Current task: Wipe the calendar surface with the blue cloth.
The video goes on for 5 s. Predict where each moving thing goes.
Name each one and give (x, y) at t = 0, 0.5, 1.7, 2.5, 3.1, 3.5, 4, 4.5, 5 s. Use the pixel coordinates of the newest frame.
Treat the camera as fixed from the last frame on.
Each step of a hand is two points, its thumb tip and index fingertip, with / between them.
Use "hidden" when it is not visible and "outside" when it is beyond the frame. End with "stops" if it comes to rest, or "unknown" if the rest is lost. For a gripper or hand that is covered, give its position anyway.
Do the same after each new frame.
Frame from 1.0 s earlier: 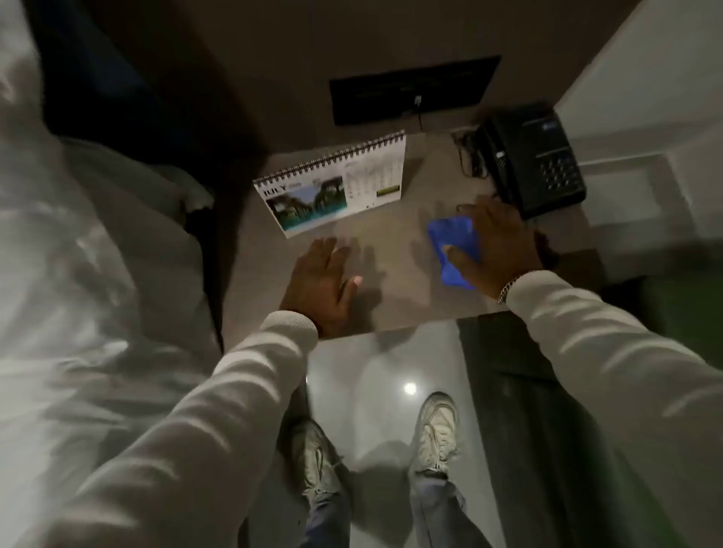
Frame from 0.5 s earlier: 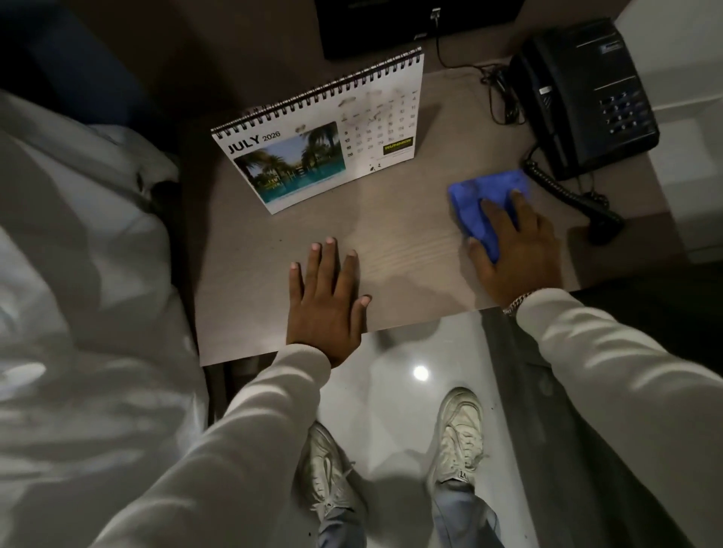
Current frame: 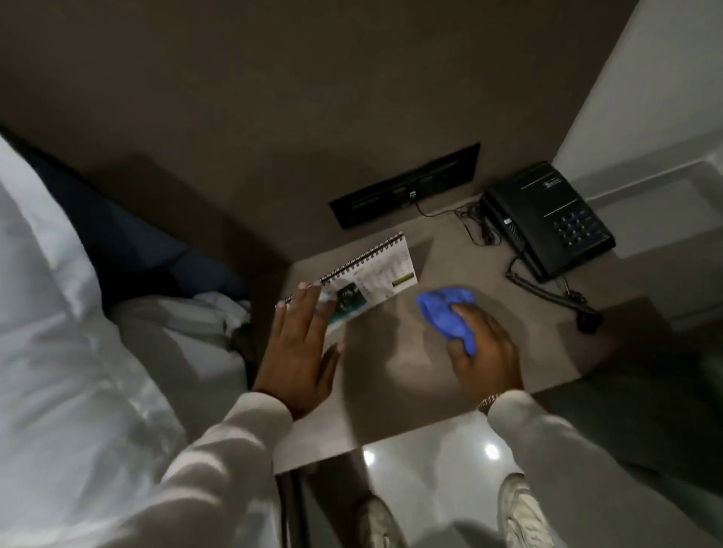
blue cloth: (448, 315) (386, 307) (357, 306) (370, 309) (346, 319) (368, 306) (380, 290) (384, 278) (359, 318)
left hand: (342, 343)/(331, 299) (321, 324)/(342, 258) (314, 328)/(349, 262) (313, 328)/(348, 261) (311, 326)/(347, 262) (311, 324)/(346, 259) (313, 322)/(346, 259) stops
right hand: (458, 344)/(456, 310) (386, 325)/(402, 294) (342, 317)/(351, 292) (354, 317)/(376, 290) (334, 326)/(352, 300) (357, 316)/(375, 289) (371, 300)/(389, 273) (378, 289)/(401, 259) (355, 330)/(372, 302)

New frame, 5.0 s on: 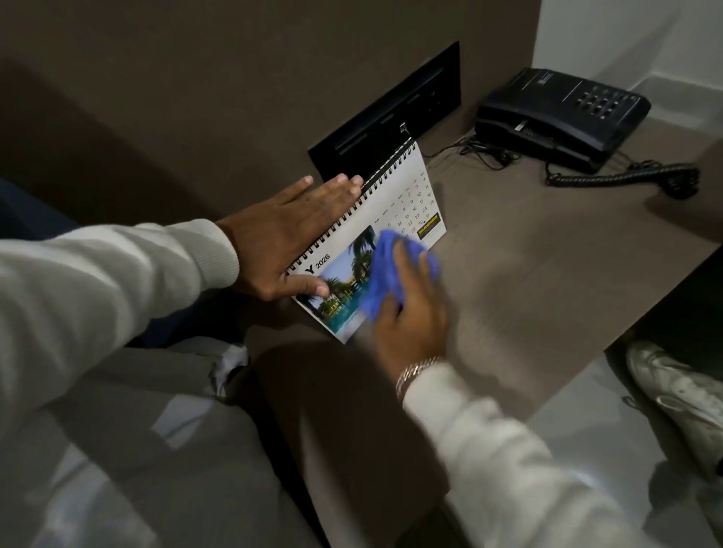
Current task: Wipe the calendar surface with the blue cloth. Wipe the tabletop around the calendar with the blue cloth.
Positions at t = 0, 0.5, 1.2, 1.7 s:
blue cloth: (395, 270) (353, 319) (486, 247) (421, 428)
left hand: (334, 285)/(354, 188) (335, 286)/(354, 191) (334, 266)/(302, 207) (257, 302)/(245, 307)
right hand: (394, 291)/(406, 239) (333, 354)/(336, 301) (477, 292)/(460, 250) (468, 448)/(432, 465)

